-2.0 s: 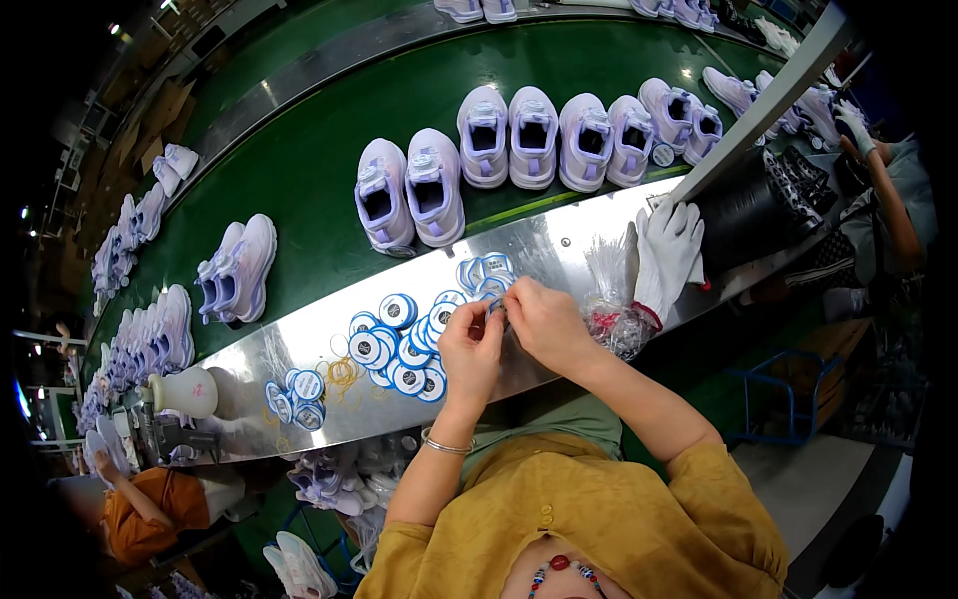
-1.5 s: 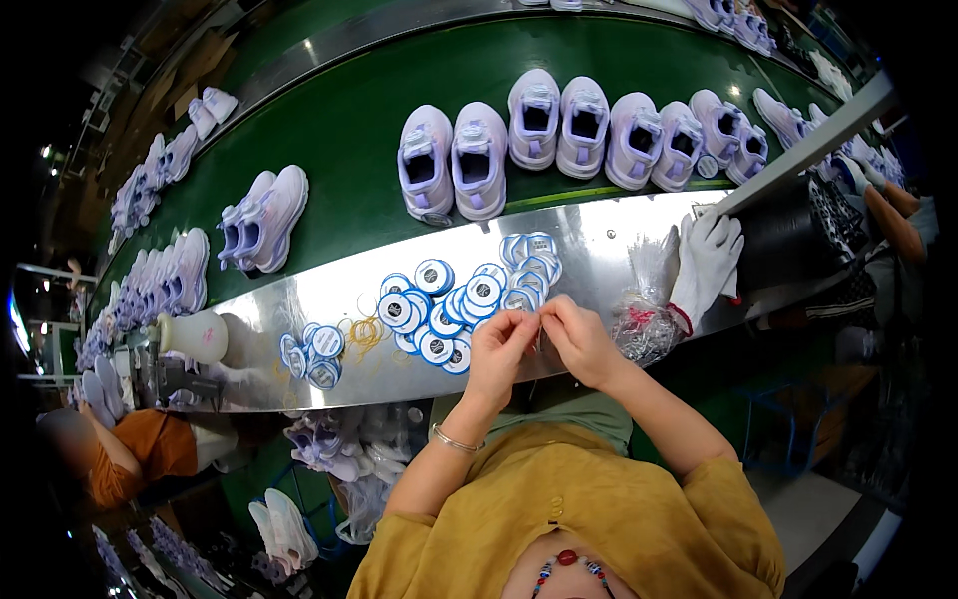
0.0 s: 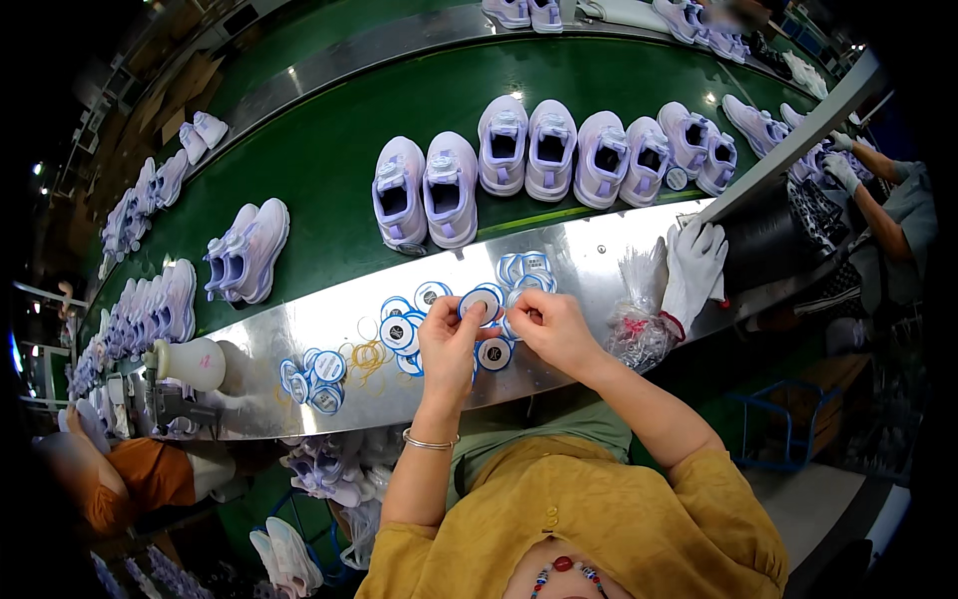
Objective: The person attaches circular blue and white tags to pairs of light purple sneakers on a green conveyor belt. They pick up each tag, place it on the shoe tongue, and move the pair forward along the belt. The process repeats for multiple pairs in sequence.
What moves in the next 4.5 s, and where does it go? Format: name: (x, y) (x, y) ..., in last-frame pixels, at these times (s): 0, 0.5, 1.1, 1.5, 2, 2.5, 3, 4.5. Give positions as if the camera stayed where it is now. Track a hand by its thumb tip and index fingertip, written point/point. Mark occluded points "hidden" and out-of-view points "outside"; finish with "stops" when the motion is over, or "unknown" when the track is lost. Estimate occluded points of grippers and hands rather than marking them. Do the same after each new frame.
round blue and white tag: (515, 322) hidden hidden hidden hidden hidden (475, 225) hidden
round blue and white tag: (479, 307) (501, 297) hidden hidden hidden hidden (471, 228) hidden
light purple sneaker: (503, 145) (503, 145) (503, 145) (476, 149) (465, 150) (456, 147) (442, 176) (442, 176)
light purple sneaker: (602, 159) (602, 159) (602, 159) (602, 159) (602, 159) (602, 159) (602, 159) (564, 148)
light purple sneaker: (645, 162) (645, 162) (645, 162) (645, 162) (645, 162) (645, 162) (645, 162) (616, 137)
left hand: (479, 303)/(479, 305) (495, 287)/(496, 282) (486, 178)/(476, 180) (485, 206)/(485, 206) (472, 208)/(474, 207) (481, 204)/(485, 204) (452, 207)/(458, 200) (427, 227)/(419, 201)
right hand: (510, 310)/(521, 319) (509, 295)/(510, 287) (514, 209)/(516, 215) (527, 211)/(530, 210) (502, 210)/(496, 200) (498, 187)/(493, 183) (477, 198)/(476, 198) (584, 193)/(566, 177)

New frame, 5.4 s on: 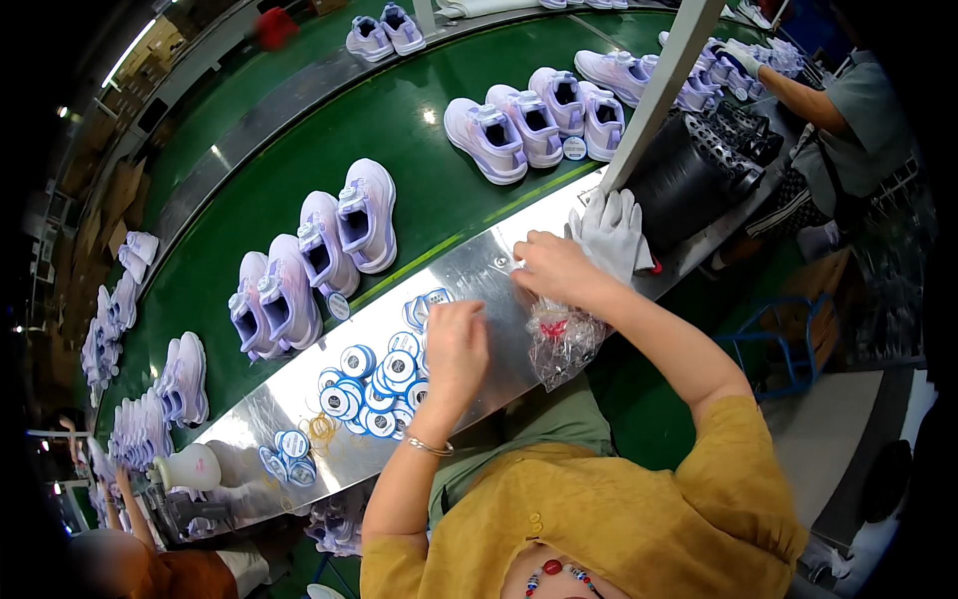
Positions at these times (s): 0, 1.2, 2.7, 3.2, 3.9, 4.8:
round blue and white tag: hidden (450, 352) (439, 346) (434, 343) (451, 376) (403, 381)
bag of clear plastic fasteners: (558, 328) (584, 316) (567, 320) stops
left hand: (478, 319)/(478, 306) (566, 334)/(562, 301) (435, 344)/(432, 346) (431, 344)/(425, 349) (445, 361)/(440, 351) (371, 381)/(357, 376)
right hand: (524, 269)/(526, 262) (518, 239)/(513, 235) (467, 325)/(474, 323) (463, 331)/(470, 329) (456, 358)/(458, 359) (410, 380)/(418, 379)

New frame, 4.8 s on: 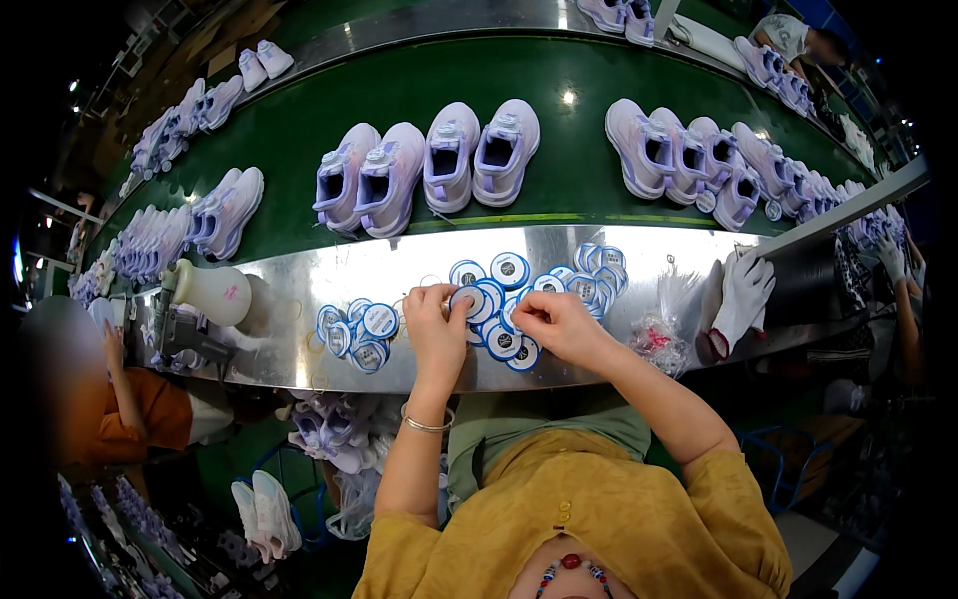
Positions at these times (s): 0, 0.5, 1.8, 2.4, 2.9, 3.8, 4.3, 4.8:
round blue and white tag: (516, 316) hidden hidden (657, 192) (658, 194) (639, 190) (639, 199) (639, 207)
round blue and white tag: (467, 301) (507, 304) hidden hidden hidden hidden hidden hidden
left hand: (466, 301)/(454, 288) (501, 303)/(499, 301) (641, 188)/(635, 189) (625, 178)/(625, 179) (644, 182)/(642, 184) (629, 188)/(631, 162) (628, 190)/(627, 167) (637, 244)/(637, 231)
right hand: (516, 318)/(520, 322) (529, 301)/(533, 308) (675, 212)/(677, 209) (671, 196)/(665, 184) (673, 179)/(665, 178) (640, 185)/(637, 184) (639, 190)/(640, 190) (685, 263)/(688, 255)

